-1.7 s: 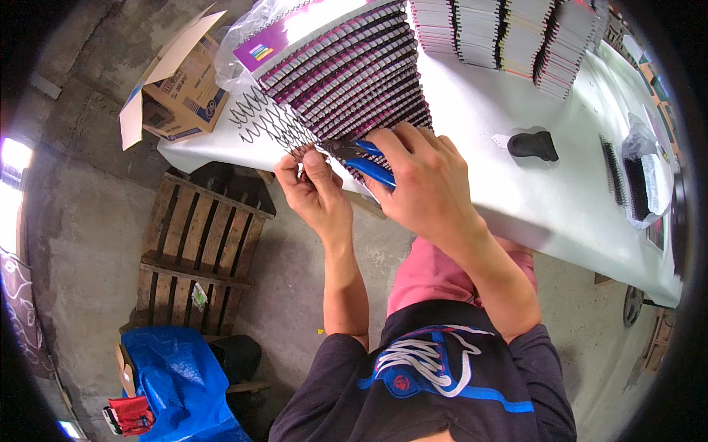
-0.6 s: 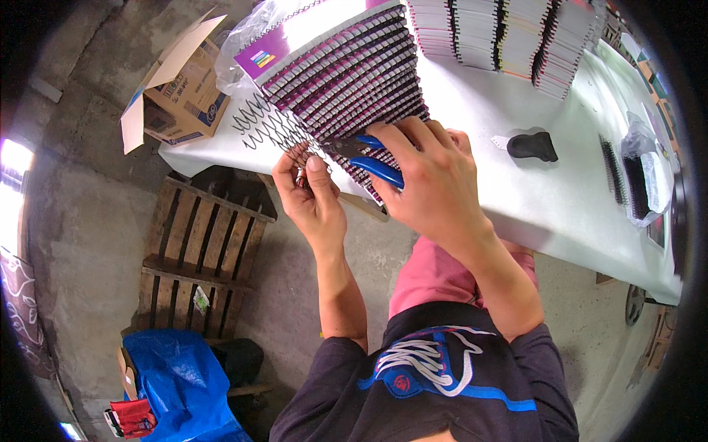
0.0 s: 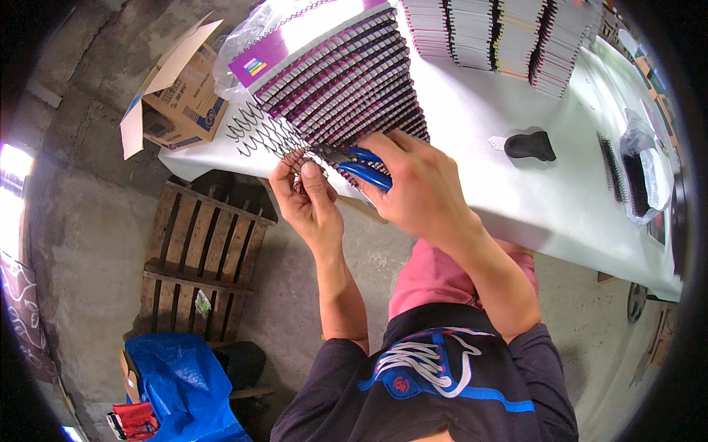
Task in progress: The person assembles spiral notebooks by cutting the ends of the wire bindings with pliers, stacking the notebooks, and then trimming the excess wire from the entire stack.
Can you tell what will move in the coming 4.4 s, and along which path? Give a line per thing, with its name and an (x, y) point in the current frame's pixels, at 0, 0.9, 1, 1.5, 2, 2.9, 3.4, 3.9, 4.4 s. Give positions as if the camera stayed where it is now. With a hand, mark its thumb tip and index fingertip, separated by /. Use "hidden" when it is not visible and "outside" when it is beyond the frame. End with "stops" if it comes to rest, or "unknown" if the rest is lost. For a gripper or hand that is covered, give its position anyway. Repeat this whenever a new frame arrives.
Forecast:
blue-handled wire cutting pliers: (348, 160) (483, 189) (478, 189) (470, 186) (467, 200) (367, 157) (366, 157) (353, 149) (357, 153)
bunch of black spiral wire offcuts: (298, 172) (238, 67) hidden hidden hidden hidden hidden hidden hidden
bunch of black spiral wire offcuts: (260, 131) (260, 131) (260, 131) (260, 131) (276, 140) (290, 148) stops
left hand: (305, 164)/(298, 152) (189, 70)/(222, 66) (181, 70)/(215, 69) (179, 147)/(209, 92) (300, 138)/(279, 132) (304, 156)/(289, 139) (301, 154)/(291, 139) (302, 160)/(293, 143) (301, 160)/(295, 142)
right hand: (367, 177)/(369, 152) (472, 200)/(484, 181) (471, 199)/(483, 180) (466, 196)/(474, 175) (467, 209)/(473, 187) (380, 177)/(377, 132) (377, 174)/(375, 138) (365, 171)/(365, 127) (365, 172)/(368, 128)

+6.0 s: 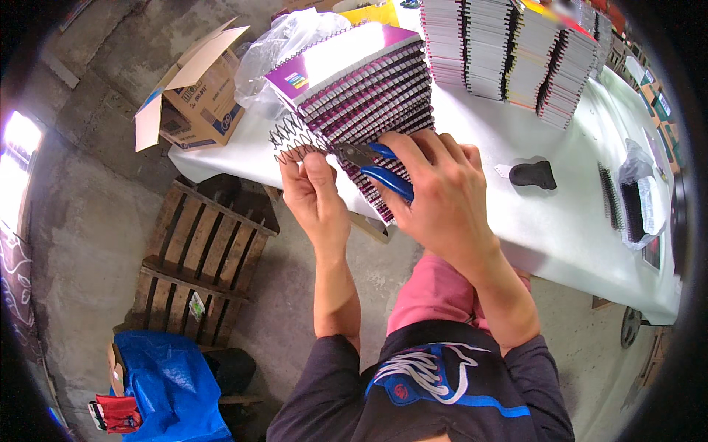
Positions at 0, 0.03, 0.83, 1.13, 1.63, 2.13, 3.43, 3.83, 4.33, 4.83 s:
blue-handled wire cutting pliers: (373, 161) (372, 162) (371, 160) (378, 162) (370, 161) (383, 161) (363, 154) (370, 156) (359, 141) (366, 147)
bunch of black spiral wire offcuts: (301, 156) (300, 156) (305, 159) (305, 157) (304, 158) (316, 183) (280, 180) stops
left hand: (306, 156)/(316, 153) (306, 155)/(317, 156) (316, 158)/(313, 152) (310, 161)/(317, 155) (312, 161)/(314, 156) (291, 173)/(317, 170) (291, 141)/(276, 128) (293, 141)/(280, 128) (295, 150)/(286, 132) (290, 156)/(284, 139)
right hand: (383, 183)/(390, 148) (383, 183)/(390, 149) (378, 183)/(384, 146) (381, 182)/(388, 142) (376, 180)/(389, 146) (385, 178)/(394, 148) (367, 172)/(378, 133) (378, 171)/(388, 140) (372, 162)/(379, 118) (379, 166)/(386, 132)

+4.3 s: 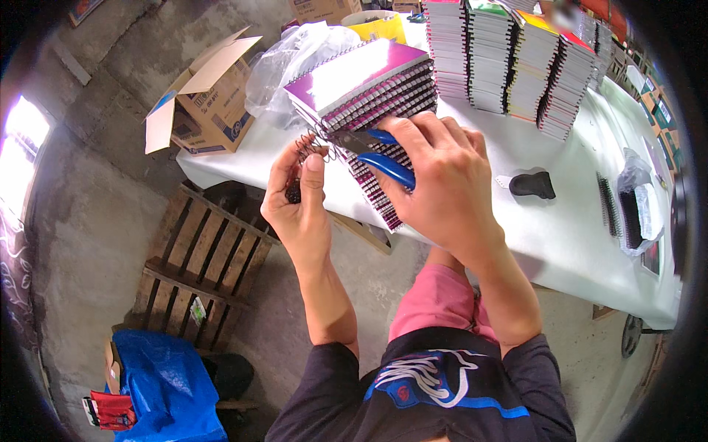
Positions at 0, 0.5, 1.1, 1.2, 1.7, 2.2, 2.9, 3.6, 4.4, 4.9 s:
blue-handled wire cutting pliers: (371, 149) (376, 155) (377, 141) (373, 142) (375, 142) (503, 235) (490, 236) (413, 157) (366, 149) (372, 152)
bunch of black spiral wire offcuts: (297, 180) (297, 184) (291, 193) (289, 191) (292, 182) (271, 124) hidden hidden hidden hidden
left hand: (312, 155)/(302, 139) (306, 161)/(300, 145) (301, 162)/(286, 134) (300, 159)/(287, 132) (296, 153)/(290, 131) (260, 119)/(266, 113) (233, 53)/(259, 36) (300, 109)/(325, 85) (290, 107)/(321, 86) (293, 102)/(325, 83)
right hand: (381, 168)/(389, 128) (388, 172)/(395, 141) (386, 165)/(395, 121) (383, 166)/(393, 125) (390, 164)/(396, 134) (490, 238)/(503, 223) (485, 242)/(497, 220) (410, 182)/(406, 141) (362, 166)/(358, 146) (369, 172)/(373, 141)

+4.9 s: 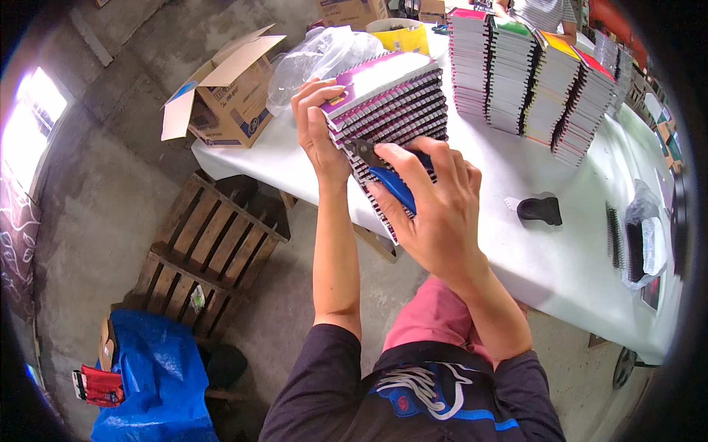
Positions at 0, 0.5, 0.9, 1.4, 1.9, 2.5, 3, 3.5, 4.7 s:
blue-handled wire cutting pliers: (383, 167) (380, 176) (378, 176) (388, 185) (391, 187) (380, 199) (388, 189) (378, 203) (391, 191)
right hand: (377, 186)/(384, 156) (377, 193)/(383, 162) (376, 196)/(379, 162) (380, 202)/(385, 169) (380, 205)/(389, 172) (386, 200)/(378, 192) (385, 202)/(392, 175) (381, 205)/(373, 193) (386, 203)/(386, 190)

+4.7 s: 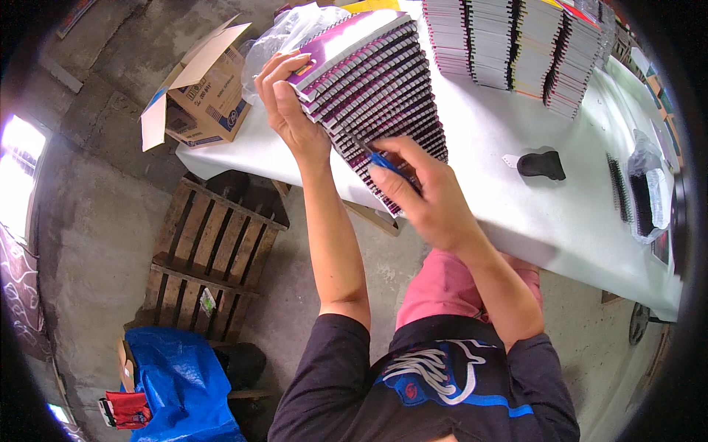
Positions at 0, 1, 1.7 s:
left hand: (273, 87)/(305, 59) (269, 86)/(297, 55) (266, 85)/(288, 55)

